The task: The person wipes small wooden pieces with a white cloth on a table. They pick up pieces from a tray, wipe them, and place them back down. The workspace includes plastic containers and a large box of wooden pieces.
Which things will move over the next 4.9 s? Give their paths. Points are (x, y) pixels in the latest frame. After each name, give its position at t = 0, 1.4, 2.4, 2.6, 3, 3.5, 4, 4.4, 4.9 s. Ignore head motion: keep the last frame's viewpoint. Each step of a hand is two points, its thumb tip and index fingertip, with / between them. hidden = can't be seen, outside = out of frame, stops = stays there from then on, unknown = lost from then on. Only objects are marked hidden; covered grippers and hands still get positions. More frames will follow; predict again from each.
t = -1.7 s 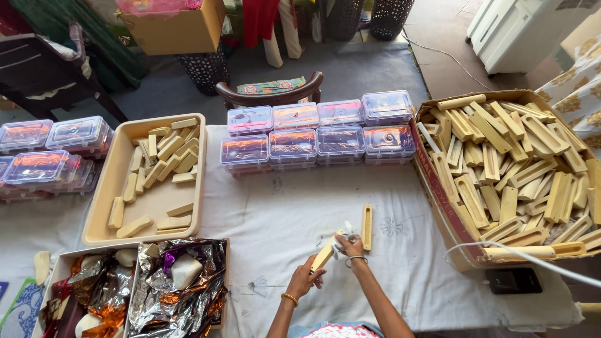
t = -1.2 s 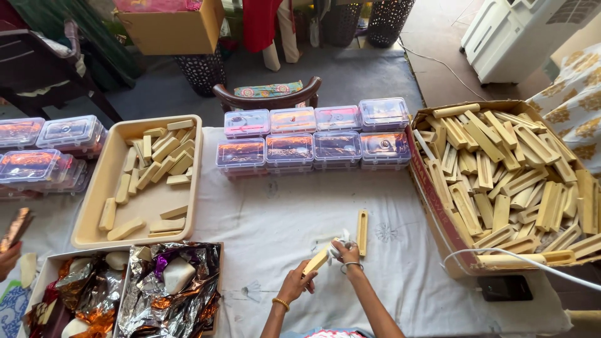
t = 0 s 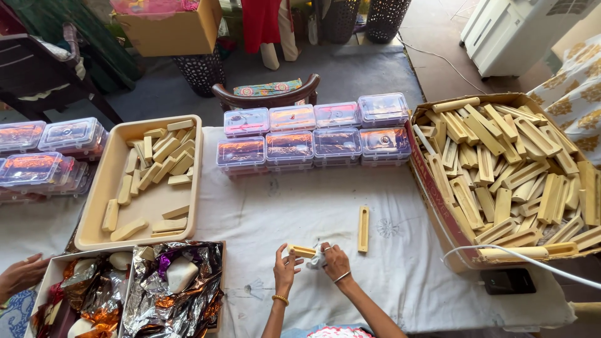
white wiping cloth: (318, 255) (308, 255) (309, 254) (318, 249) (305, 257) (306, 255) (323, 245) stops
left hand: (293, 249)/(288, 243) (298, 260)/(299, 251) (298, 263)/(297, 253) (298, 264)/(296, 255) (297, 267)/(293, 258) (290, 260)/(290, 251) (293, 250)/(292, 241) stops
right hand: (324, 258)/(323, 250) (315, 257)/(312, 254) (306, 264)/(307, 258) (315, 256)/(315, 252) (307, 267)/(306, 262) (306, 267)/(304, 257) (318, 257)/(318, 247) (315, 259)/(314, 246) (318, 252)/(317, 242)

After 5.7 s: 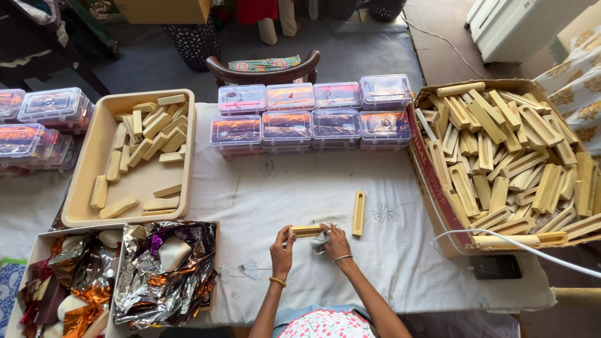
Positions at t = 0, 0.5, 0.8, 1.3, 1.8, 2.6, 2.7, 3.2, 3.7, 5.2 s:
grooved wooden piece: (306, 230) (301, 231) (297, 235) (301, 231) (301, 231) (314, 234) (318, 232) (321, 231) (323, 231) (284, 251)
white wiping cloth: (320, 244) (310, 228) (299, 231) (305, 226) (313, 225) (319, 227) (318, 227) (321, 230) (316, 225) (298, 246)
left hand: (295, 234)/(291, 224) (295, 235)/(292, 225) (294, 236)/(292, 226) (300, 235)/(296, 225) (289, 235)/(285, 224) (311, 243)/(298, 225) (322, 242)/(302, 223) (331, 236)/(308, 217) (322, 237)/(317, 220) (267, 246)/(275, 246)
right hand: (325, 241)/(321, 224) (311, 234)/(313, 223) (303, 235)/(301, 225) (316, 233)/(308, 223) (318, 232)/(315, 224) (321, 232)/(321, 222) (322, 233)/(320, 223) (322, 233)/(318, 221) (324, 232)/(324, 227) (307, 256)/(295, 240)

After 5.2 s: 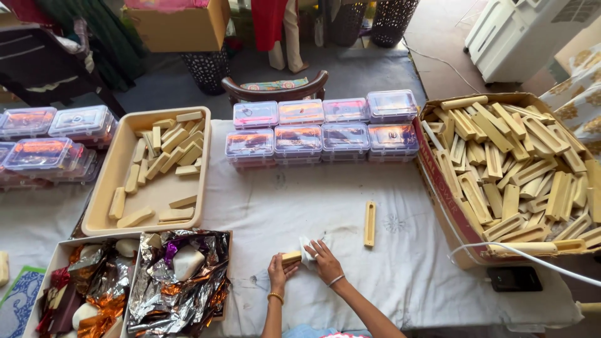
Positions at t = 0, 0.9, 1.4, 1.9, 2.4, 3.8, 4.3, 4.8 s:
grooved wooden piece: (294, 256) (294, 249) (296, 250) (301, 249) (306, 248) (299, 245) (305, 239) (314, 245)
white wiping cloth: (308, 250) (309, 238) (312, 234) (318, 229) (298, 242) (315, 238) (325, 234) (332, 240)
left hand: (278, 251)/(285, 252) (289, 250)/(287, 240) (289, 250)/(289, 240) (282, 247)/(289, 241) (282, 247)/(290, 241) (293, 246)/(285, 234) (291, 240)/(295, 235) (303, 247)/(306, 242)
right hand: (318, 260)/(305, 244) (313, 247)/(306, 233) (312, 235)/(317, 224) (319, 236)/(324, 222) (302, 254)/(297, 237) (316, 242)/(316, 231) (328, 232)/(327, 230) (334, 220)/(324, 231)

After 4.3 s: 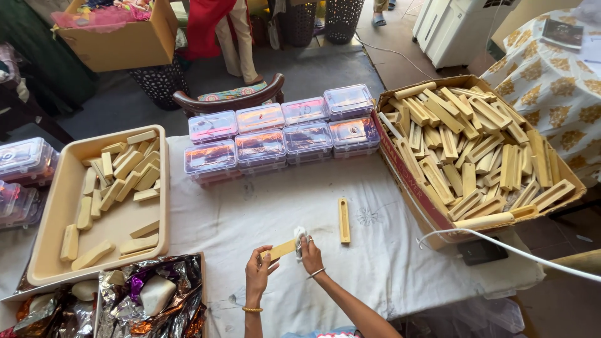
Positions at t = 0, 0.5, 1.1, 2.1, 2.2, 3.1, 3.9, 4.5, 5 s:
grooved wooden piece: (280, 250) (289, 254) (299, 248) (297, 243) (305, 244) (302, 243) (299, 250) (307, 252) (285, 263)
white wiping cloth: (300, 240) (307, 246) (316, 231) (306, 236) (317, 229) (307, 241) (302, 243) (311, 238) (297, 263)
left hand: (266, 252)/(269, 247) (278, 258)/(280, 252) (284, 255)/(289, 250) (294, 256)/(300, 267) (300, 257)/(304, 268) (301, 258)/(305, 273) (297, 260)/(300, 273) (301, 266)/(307, 279) (266, 255)/(269, 251)
right hand: (303, 238)/(302, 236) (307, 225)/(299, 238) (331, 219)/(313, 217) (309, 230)/(302, 227) (320, 224)/(313, 223) (309, 221)/(296, 227) (299, 228)/(293, 230) (310, 223)/(306, 225) (294, 269)/(294, 261)

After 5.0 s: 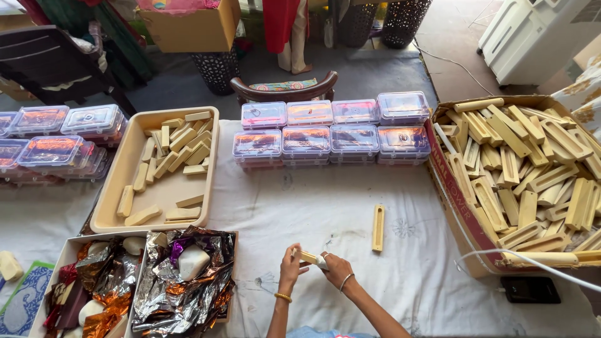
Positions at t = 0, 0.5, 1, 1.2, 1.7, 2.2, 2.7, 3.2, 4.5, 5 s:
grooved wooden piece: (311, 258) (310, 260) (317, 259) (325, 259) (328, 263) (321, 258) (314, 261) (313, 255) stops
white wiping cloth: (323, 261) (327, 264) (337, 253) (347, 253) (349, 257) (345, 249) (339, 252) (306, 260) (333, 252) (330, 250)
left hand: (294, 247)/(297, 244) (299, 253)/(299, 248) (295, 252)/(303, 254) (304, 254)/(314, 255) (309, 261)/(312, 259) (308, 260)/(307, 254) (307, 262)/(304, 255) (303, 262)/(299, 255) (307, 264)/(303, 256) (308, 263)/(304, 256)
right hand: (320, 266)/(320, 258) (324, 268)/(324, 257) (343, 242)/(330, 251) (344, 245)/(340, 243) (354, 239)/(342, 248) (347, 232)/(336, 243) (336, 251)/(345, 246) (312, 259)/(307, 255) (337, 256)/(333, 246) (321, 260)/(328, 244)

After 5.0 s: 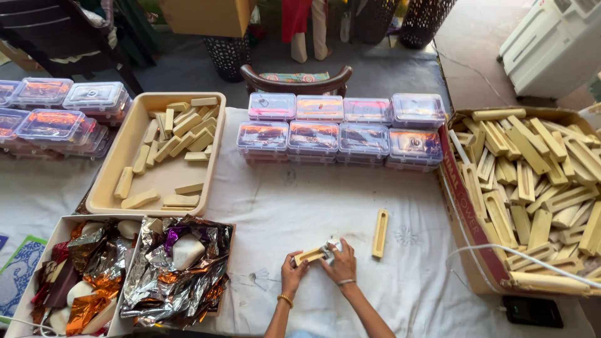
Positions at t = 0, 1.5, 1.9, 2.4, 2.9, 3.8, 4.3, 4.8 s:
grooved wooden piece: (313, 254) (310, 258) (323, 257) (318, 256) (279, 228) stops
grooved wooden piece: (379, 234) (379, 234) (379, 234) (379, 234) (385, 230) (339, 261) (323, 251) (319, 254)
white wiping cloth: (331, 250) (340, 253) (303, 261) (339, 262) (376, 244) (371, 249) (332, 247) (331, 244)
left hand: (307, 261)/(303, 253) (306, 263)/(302, 253) (289, 256)/(298, 257) (301, 259)/(302, 253) (276, 243)/(257, 228) (334, 277)/(328, 261) (309, 266)/(304, 252) (309, 266)/(304, 253)
right hand: (321, 259)/(329, 244) (327, 262)/(327, 253) (304, 265)/(303, 259) (348, 253)/(351, 248) (366, 251)/(382, 238) (392, 248)/(392, 245) (322, 265)/(324, 247) (315, 259)/(326, 244)

